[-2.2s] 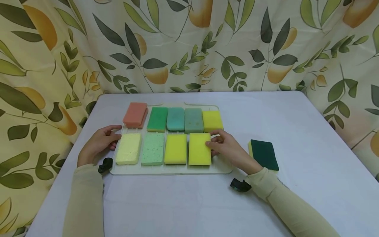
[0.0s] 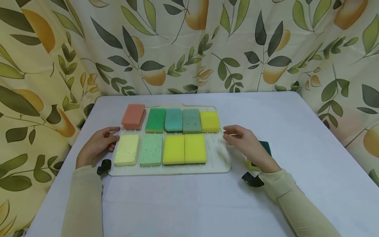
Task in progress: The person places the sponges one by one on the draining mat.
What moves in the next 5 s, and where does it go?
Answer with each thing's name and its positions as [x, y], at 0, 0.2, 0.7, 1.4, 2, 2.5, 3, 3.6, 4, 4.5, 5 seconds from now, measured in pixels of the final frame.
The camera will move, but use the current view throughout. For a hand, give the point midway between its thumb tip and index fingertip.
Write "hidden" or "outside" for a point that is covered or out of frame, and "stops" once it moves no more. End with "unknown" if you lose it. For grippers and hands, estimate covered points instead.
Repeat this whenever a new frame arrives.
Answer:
yellow sponge with dark green scouring top: [260, 155] [260, 155] [260, 155] [260, 155] [259, 155] [257, 154] [252, 152] [252, 148] [246, 146] [238, 144] [230, 143]
right hand: [230, 132] [236, 129] [248, 131] [260, 143] [268, 145] [268, 150] [263, 147] [263, 141] [258, 139] [251, 138] [243, 137]

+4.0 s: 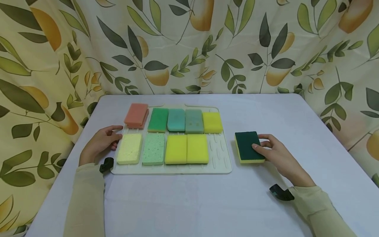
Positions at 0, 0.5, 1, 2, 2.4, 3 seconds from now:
yellow sponge with dark green scouring top: [249, 147] [241, 145] [233, 144] [218, 146] [218, 145] hidden
right hand: [261, 140] [253, 139] [246, 138] [231, 140] [230, 142] unknown

